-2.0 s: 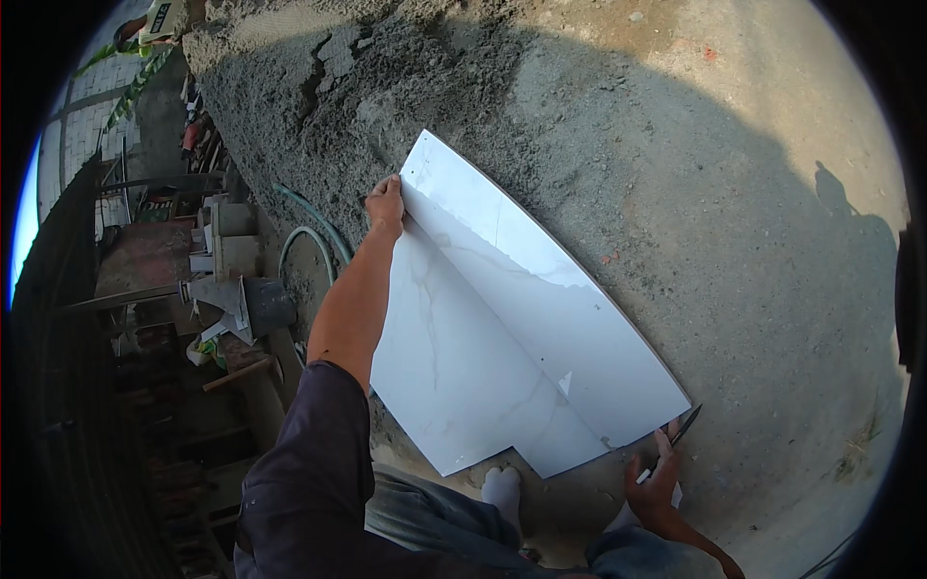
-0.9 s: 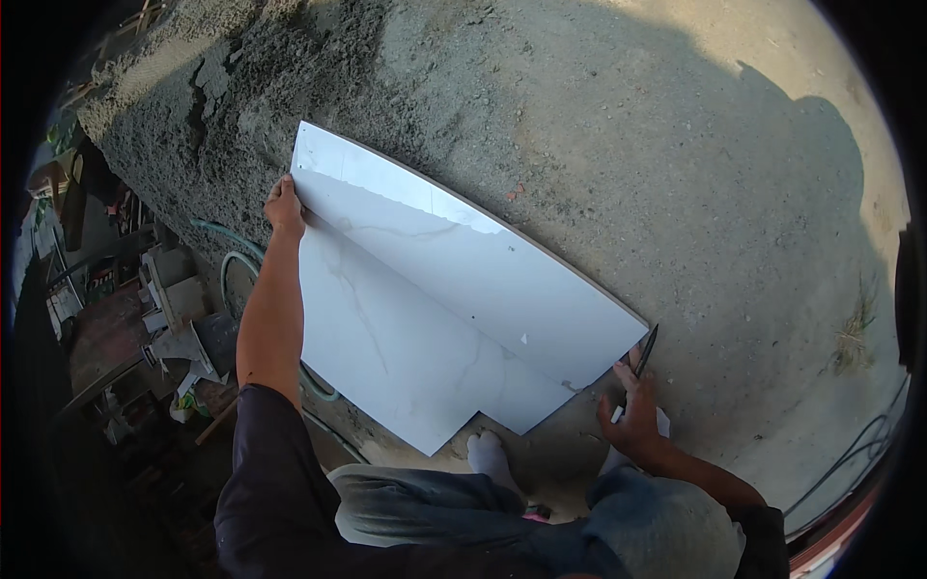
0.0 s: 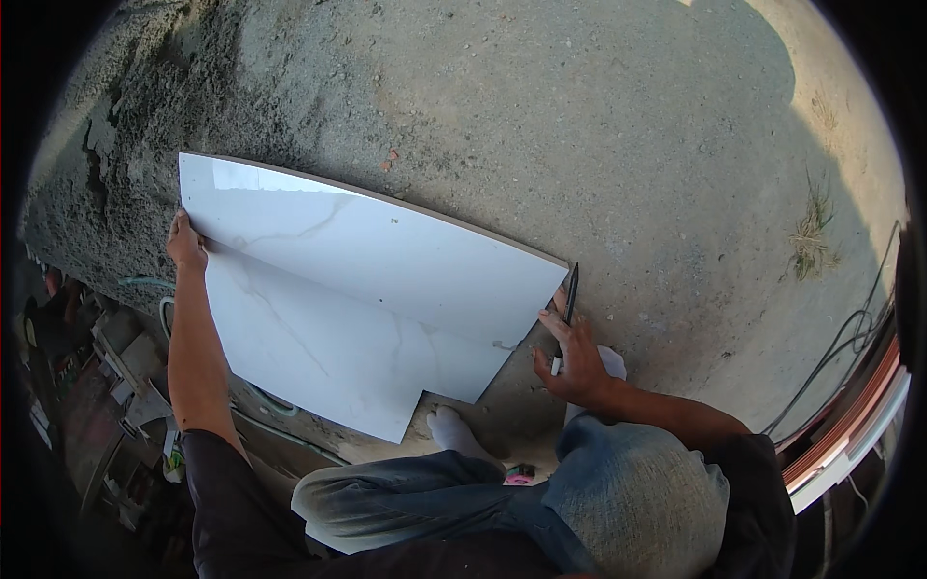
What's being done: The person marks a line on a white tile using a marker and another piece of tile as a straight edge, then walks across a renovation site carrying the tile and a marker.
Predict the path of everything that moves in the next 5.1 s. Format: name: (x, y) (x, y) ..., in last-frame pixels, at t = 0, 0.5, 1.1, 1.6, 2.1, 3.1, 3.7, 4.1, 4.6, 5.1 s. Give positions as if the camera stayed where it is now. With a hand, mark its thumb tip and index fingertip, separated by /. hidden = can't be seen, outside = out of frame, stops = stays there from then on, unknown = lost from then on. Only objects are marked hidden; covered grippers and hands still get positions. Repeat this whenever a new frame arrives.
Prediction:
narrow white marble-look tile strip: (378, 249) (366, 234) (356, 235) (368, 233) (367, 234) (376, 236) (378, 249) (377, 250) (379, 251) (368, 233)
black marker with white end: (568, 318) (578, 318) (597, 317) (590, 305) (587, 307) (586, 313) (577, 313) (577, 312) (576, 310) (587, 308)
right hand: (544, 355)/(547, 316) (551, 351)/(557, 313) (565, 348)/(579, 302) (559, 340)/(573, 294) (557, 344)/(569, 298) (556, 349)/(566, 304) (547, 350)/(556, 303) (545, 351)/(554, 303) (548, 351)/(557, 303) (557, 349)/(567, 300)

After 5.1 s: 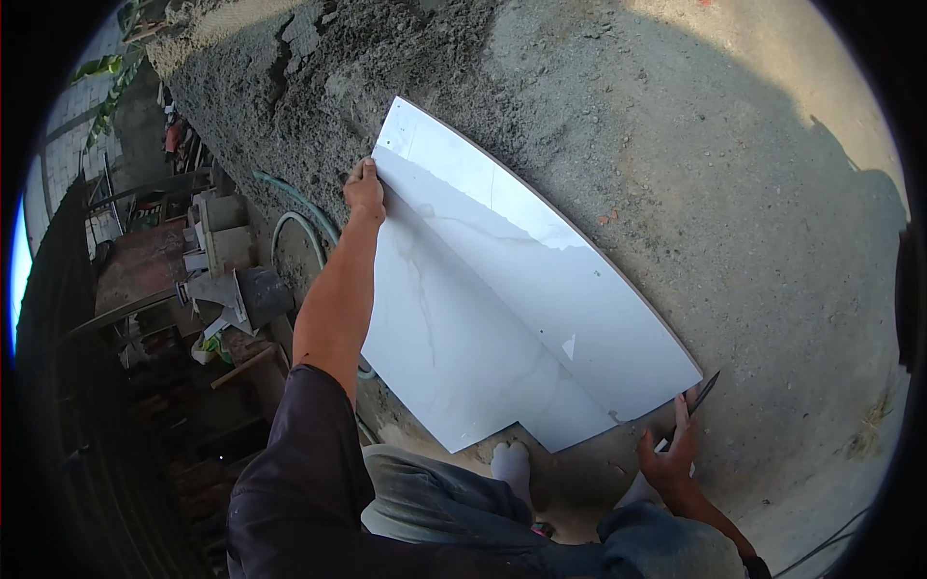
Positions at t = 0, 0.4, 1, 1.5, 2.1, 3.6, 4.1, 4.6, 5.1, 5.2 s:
narrow white marble-look tile strip: (545, 263) (546, 260) (545, 262) (545, 263) (535, 250) (538, 161) (523, 166) (516, 184) stops
black marker with white end: (690, 411) (691, 410) (690, 411) (691, 413) (693, 414) (374, 168) (394, 186) (456, 350) (388, 209) (383, 201)
left hand: (368, 160)/(368, 158) (369, 159)/(372, 157) (371, 157)/(372, 156) (413, 157)/(379, 149) (500, 222)/(435, 150) (547, 158)/(550, 156) (525, 169)/(525, 146) (496, 189)/(498, 139) stops

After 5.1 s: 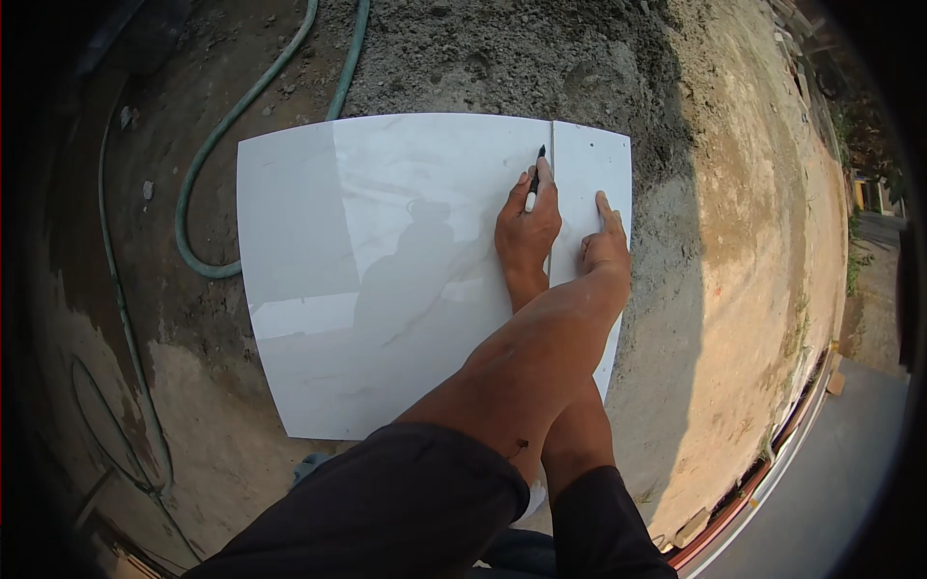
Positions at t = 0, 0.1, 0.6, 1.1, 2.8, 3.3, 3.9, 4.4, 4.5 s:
narrow white marble-look tile strip: (588, 263) (586, 263) (581, 260) (581, 297) (580, 298) (585, 308) (584, 294) (625, 318) (633, 322)
black marker with white end: (535, 179) (534, 165) (530, 242) (531, 404) (547, 436) (620, 407) (619, 370) (676, 400) (684, 406)
left hand: (586, 256)/(609, 224) (583, 255)/(606, 224) (579, 256)/(602, 225) (593, 284)/(596, 231) (604, 270)/(589, 232) (590, 302)/(566, 268) (553, 400)/(532, 371) (584, 418)/(572, 381) (592, 420)/(578, 383)
right hand: (524, 180)/(542, 163) (525, 164)/(543, 149) (524, 240)/(539, 226) (523, 407)/(536, 392) (540, 425)/(544, 420) (615, 401)/(623, 399) (602, 361)/(608, 377) (665, 381)/(664, 407) (672, 385)/(670, 412)

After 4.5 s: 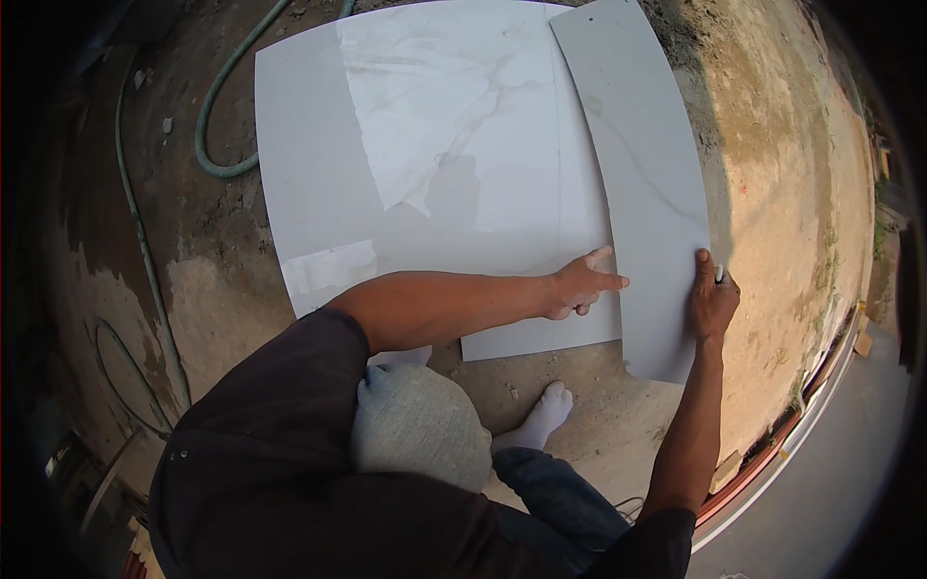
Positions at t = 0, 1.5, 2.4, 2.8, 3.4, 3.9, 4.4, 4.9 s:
narrow white marble-look tile strip: (650, 181) (271, 228) (293, 197) stops
black marker with white end: (718, 276) (421, 232) (377, 354) stops
left hand: (620, 283)/(602, 256) (241, 249)/(258, 249) (263, 222)/(272, 240) stops
right hand: (702, 249)/(705, 288) (394, 227)/(412, 241) (356, 359)/(356, 344) stops

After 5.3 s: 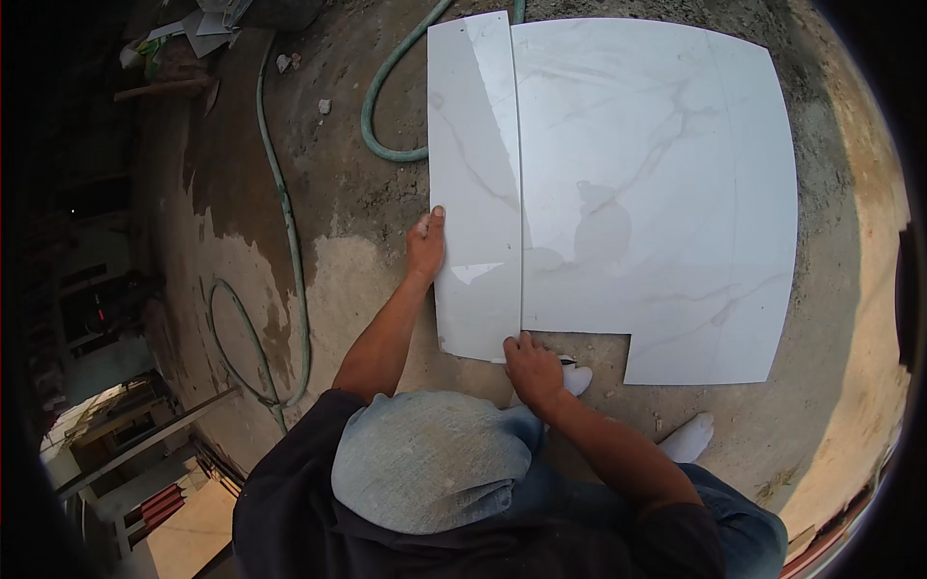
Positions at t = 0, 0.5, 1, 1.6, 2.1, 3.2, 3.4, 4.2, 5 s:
narrow white marble-look tile strip: (475, 187) (473, 188) (482, 195) stops
black marker with white end: (533, 360) (535, 362) (543, 365) (548, 363) stops
left hand: (437, 209)/(446, 228) (435, 208)/(445, 225) (443, 207)/(448, 220) stops
right hand: (512, 364)/(515, 350) (515, 357)/(516, 351) (518, 368)/(526, 353) (522, 367)/(534, 352) stops

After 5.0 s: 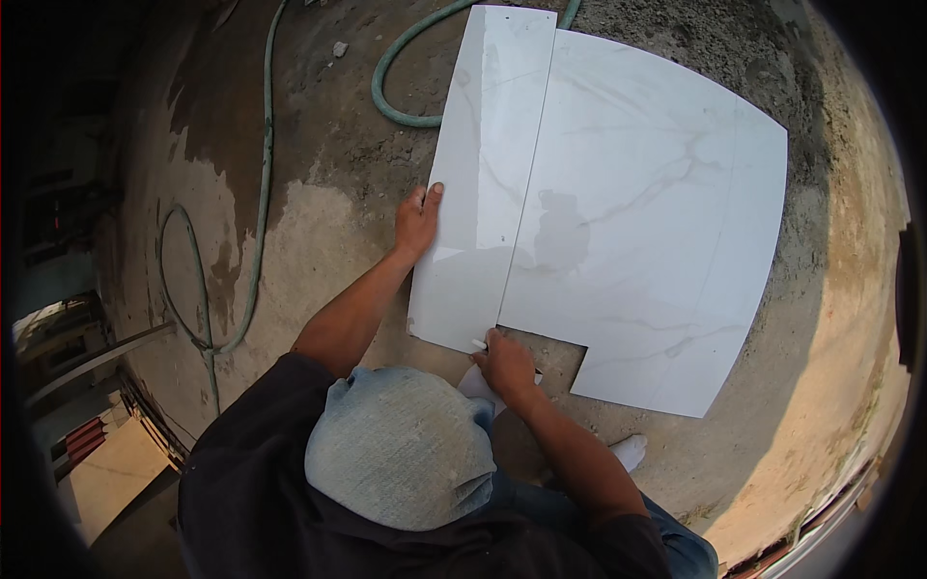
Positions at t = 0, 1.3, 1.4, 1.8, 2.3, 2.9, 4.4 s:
black marker with white end: (503, 358) (546, 279) (598, 253) (643, 117) (591, 40) (578, 49) (568, 180)
left hand: (441, 186)/(427, 210) (466, 198)/(435, 197) stops
right hand: (474, 356)/(493, 345) (535, 281)/(538, 289) (599, 220)/(593, 232) (645, 104)/(640, 115) (587, 39)/(590, 36) (575, 45)/(582, 48) (560, 182)/(565, 184)

